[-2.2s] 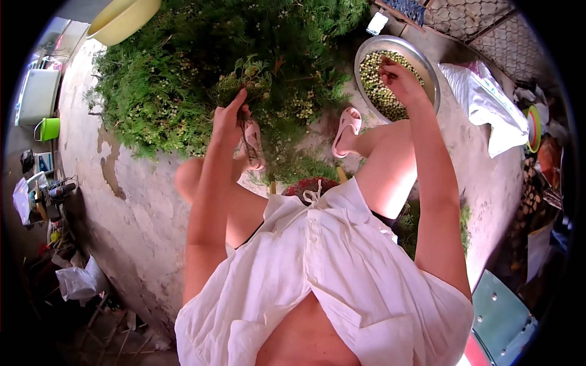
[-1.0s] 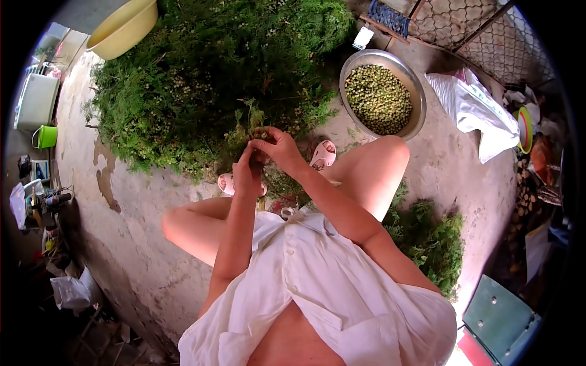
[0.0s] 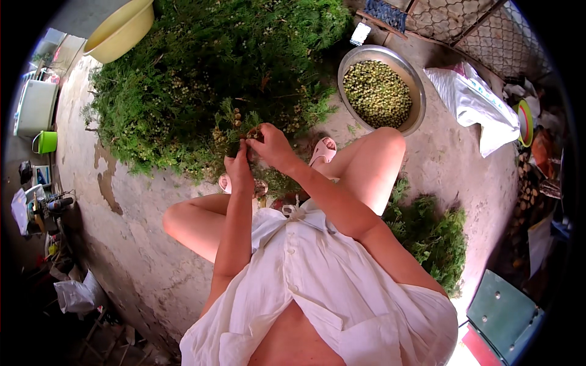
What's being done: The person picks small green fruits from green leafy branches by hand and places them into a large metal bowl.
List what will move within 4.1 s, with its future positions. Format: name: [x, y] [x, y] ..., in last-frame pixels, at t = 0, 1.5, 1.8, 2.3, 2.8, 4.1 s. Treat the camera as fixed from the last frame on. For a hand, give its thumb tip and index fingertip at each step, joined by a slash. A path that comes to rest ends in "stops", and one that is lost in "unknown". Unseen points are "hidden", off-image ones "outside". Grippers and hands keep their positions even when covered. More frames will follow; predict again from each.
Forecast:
green leafy sprig with small fruits: [238, 130] [245, 134] [250, 135] [245, 135] [252, 135] [256, 136]
left hand: [242, 140]/[244, 138] [254, 143]/[254, 140] [263, 145]/[265, 144] [255, 146]/[256, 146] [252, 142]/[259, 145] [263, 153]/[262, 146]
right hand: [251, 139]/[260, 137] [263, 144]/[261, 138] [268, 140]/[263, 132] [295, 114]/[290, 116] [348, 100]/[338, 96] [262, 142]/[267, 136]

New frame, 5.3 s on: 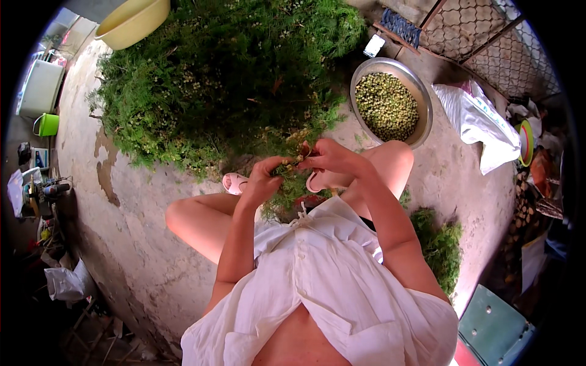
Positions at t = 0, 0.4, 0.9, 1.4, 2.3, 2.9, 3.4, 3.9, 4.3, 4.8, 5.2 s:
green leafy sprig with small fruits: [291, 163] [285, 152] [249, 146] [253, 141] [262, 145] [269, 136] [254, 136] [255, 133] [268, 131] [262, 141] [259, 133]
left hand: [279, 178]/[291, 161] [272, 174]/[281, 155] [251, 161]/[256, 144] [259, 168]/[264, 149] [267, 159]/[267, 145] [266, 153]/[271, 139] [256, 147]/[254, 136] [247, 145]/[245, 140] [265, 147]/[264, 141] [262, 152]/[259, 146] [254, 148]/[251, 143]
right hand: [301, 169]/[309, 170] [323, 135]/[320, 131] [361, 104]/[360, 91] [264, 161]/[251, 140] [275, 149]/[270, 143] [279, 148]/[273, 141] [292, 144]/[286, 132] [398, 99]/[397, 88] [275, 152]/[272, 140] [270, 148]/[268, 141] [354, 105]/[349, 93]

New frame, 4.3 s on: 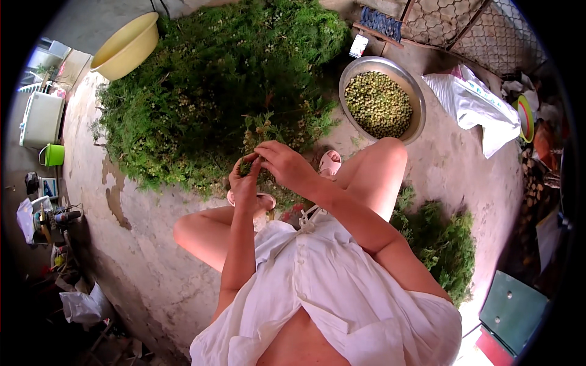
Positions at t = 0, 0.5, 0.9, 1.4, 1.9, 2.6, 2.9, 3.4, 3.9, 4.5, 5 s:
green leafy sprig with small fruits: [256, 145] [252, 155] [249, 148] [254, 146] [249, 149] [254, 161] [265, 152] [275, 155] [269, 145] [286, 152] [283, 140]
left hand: [256, 160]/[254, 154] [254, 166]/[251, 160] [246, 162]/[243, 158] [244, 161]/[240, 150] [236, 170]/[235, 142] [251, 173]/[256, 143] [273, 161]/[264, 141] [283, 162]/[280, 153] [276, 158]/[273, 142] [288, 161]/[285, 145] [274, 154]/[271, 144]
right hand: [264, 163]/[259, 152] [260, 160]/[257, 154] [335, 109]/[328, 98] [279, 166]/[279, 152] [264, 169]/[261, 156] [262, 169]/[259, 156] [269, 156]/[268, 146] [282, 156]/[278, 147] [282, 142]/[279, 134] [385, 89]/[385, 78] [312, 125]/[305, 116]

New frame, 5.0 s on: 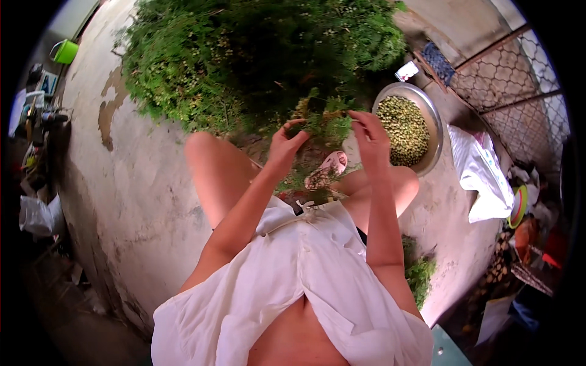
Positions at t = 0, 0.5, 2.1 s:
green leafy sprig with small fruits: [320, 124] [309, 130] [299, 125]
left hand: [304, 133]/[304, 122] [310, 142]/[309, 130] [297, 135]/[299, 133]
right hand: [356, 124]/[355, 112] [317, 134]/[317, 127] [309, 133]/[309, 124]

